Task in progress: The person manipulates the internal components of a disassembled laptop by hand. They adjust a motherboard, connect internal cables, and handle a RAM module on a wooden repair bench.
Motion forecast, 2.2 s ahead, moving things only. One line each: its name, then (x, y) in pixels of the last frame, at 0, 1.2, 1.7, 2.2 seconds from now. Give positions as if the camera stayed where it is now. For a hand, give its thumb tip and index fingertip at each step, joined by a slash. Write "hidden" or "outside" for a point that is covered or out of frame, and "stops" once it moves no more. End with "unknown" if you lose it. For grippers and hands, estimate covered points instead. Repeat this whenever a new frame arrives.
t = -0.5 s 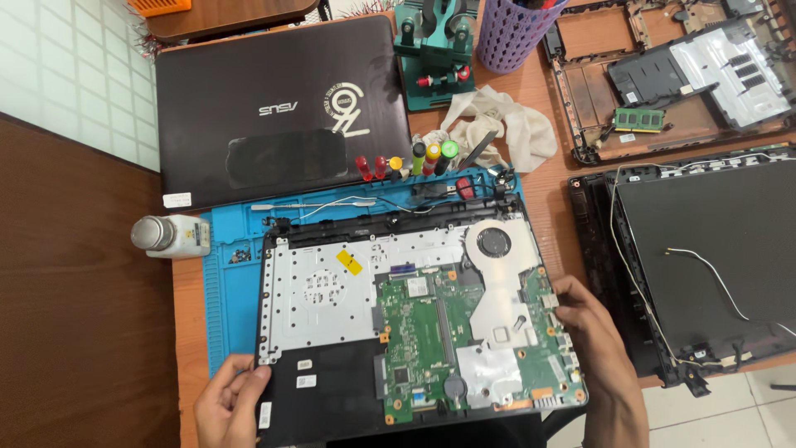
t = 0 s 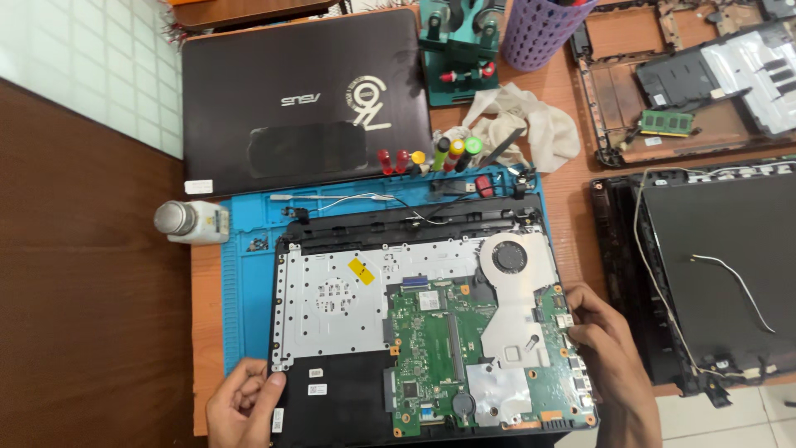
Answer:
laptop top case with green motherboard and fan: (423, 324) (393, 333) (383, 328) (406, 299)
left hand: (279, 376)/(281, 376) (262, 393)/(256, 405) (247, 387)/(242, 399) (274, 348)/(269, 340)
right hand: (573, 330)/(567, 322) (546, 342)/(540, 322) (546, 340)/(541, 317) (574, 319)/(564, 291)

